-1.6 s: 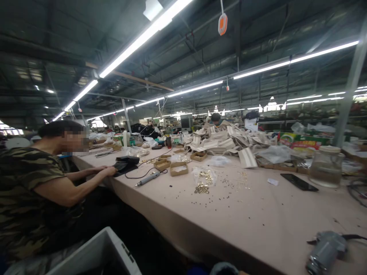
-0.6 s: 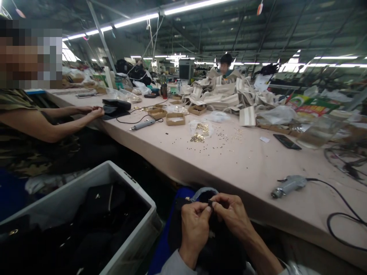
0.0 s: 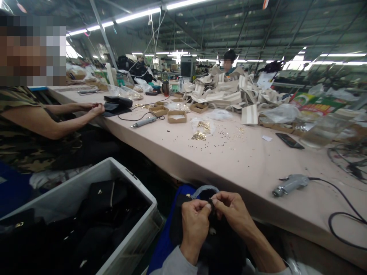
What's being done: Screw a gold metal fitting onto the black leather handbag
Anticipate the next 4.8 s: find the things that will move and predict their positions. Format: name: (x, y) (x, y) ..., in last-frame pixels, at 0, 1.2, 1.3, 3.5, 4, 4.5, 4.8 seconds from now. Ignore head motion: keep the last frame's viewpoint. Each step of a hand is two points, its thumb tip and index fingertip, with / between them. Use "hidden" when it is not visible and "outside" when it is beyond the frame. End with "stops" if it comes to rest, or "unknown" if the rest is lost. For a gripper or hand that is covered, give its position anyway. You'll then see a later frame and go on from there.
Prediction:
black leather handbag: (215, 243) (215, 246) (214, 246) hidden (210, 215) (210, 234) (210, 235)
gold metal fitting: hidden hidden hidden (193, 130) (199, 161) (209, 203) (207, 203)
right hand: (212, 199)/(211, 206) (210, 203)/(209, 206) (210, 203)/(209, 205) (194, 130)/(192, 130) (217, 187)/(217, 184) (213, 197)/(211, 198) (210, 198)/(209, 202)

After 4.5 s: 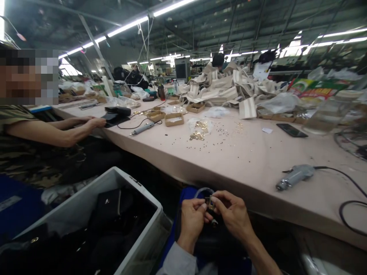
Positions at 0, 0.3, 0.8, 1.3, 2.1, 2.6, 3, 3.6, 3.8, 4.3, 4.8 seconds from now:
black leather handbag: (213, 237) (213, 238) (209, 238) (210, 237) (217, 232) (219, 233) (219, 230) (218, 230) (216, 231) stops
left hand: (207, 205)/(207, 201) (208, 205)/(209, 201) (206, 206)/(212, 207) (207, 206)/(213, 204) (208, 208)/(213, 205) (209, 209)/(213, 201) (208, 209)/(212, 202) (208, 208)/(213, 205) (208, 208)/(211, 203) (208, 205)/(212, 201) (209, 206)/(209, 206)
right hand: (212, 198)/(211, 199) (210, 199)/(210, 204) (208, 198)/(208, 202) (206, 198)/(206, 200) (211, 197)/(210, 199) (216, 204)/(208, 202) (214, 202)/(209, 203) (210, 201)/(208, 203) (210, 200)/(206, 201) (208, 196)/(206, 198) (207, 199)/(205, 200)

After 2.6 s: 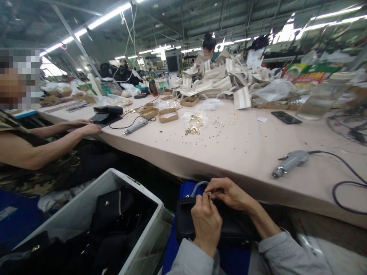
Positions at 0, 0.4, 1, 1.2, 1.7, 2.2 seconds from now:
right hand: (213, 197)/(206, 195) (211, 195)/(206, 196) (207, 194)/(205, 197) (207, 193)/(204, 194) (205, 190)/(203, 192) (204, 192)/(202, 194)

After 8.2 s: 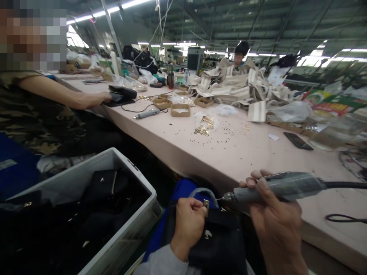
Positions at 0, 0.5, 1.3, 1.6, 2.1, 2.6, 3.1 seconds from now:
gold metal fitting: (206, 206) (209, 210) stops
grey corded electric screwdriver: (275, 189) (265, 198) (264, 198) (259, 200) (249, 197) (241, 192) (247, 191)
left hand: (203, 209)/(206, 210) (206, 215)/(210, 217) (207, 214)/(211, 216) (208, 214)/(212, 216) (209, 216)/(211, 221) stops
right hand: (258, 178)/(264, 173) (245, 190)/(253, 181) (243, 191)/(250, 182) (233, 198)/(241, 184) (218, 196)/(226, 191) (213, 201)/(218, 197) (220, 189)/(225, 190)

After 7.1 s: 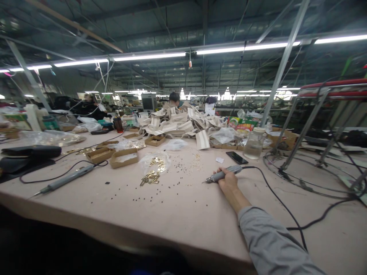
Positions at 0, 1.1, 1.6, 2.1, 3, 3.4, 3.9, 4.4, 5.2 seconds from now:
grey corded electric screwdriver: (225, 173) (224, 173) (224, 173) (232, 175) outside outside outside outside (230, 239)
right hand: (220, 168)/(225, 168) (220, 168)/(225, 168) (220, 168)/(225, 168) (228, 168)/(227, 166) outside/(175, 274) outside outside outside (212, 242)/(216, 228)

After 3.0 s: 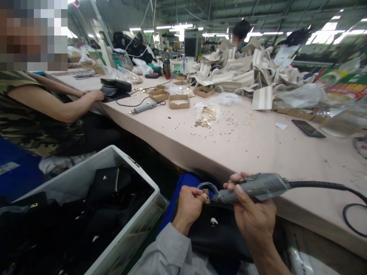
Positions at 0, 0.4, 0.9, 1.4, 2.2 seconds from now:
black leather handbag: (216, 231) (216, 231) (215, 232) (212, 239) (216, 235)
grey corded electric screwdriver: (253, 189) (250, 190) (238, 197) (230, 218) (317, 173)
left hand: (206, 195)/(208, 198) (206, 195)/(208, 197) (208, 194)/(208, 204) (209, 196)/(204, 207) (207, 197)/(209, 202)
right hand: (237, 187)/(246, 176) (234, 187)/(242, 176) (217, 203)/(220, 191) (208, 220)/(211, 222) (290, 170)/(297, 164)

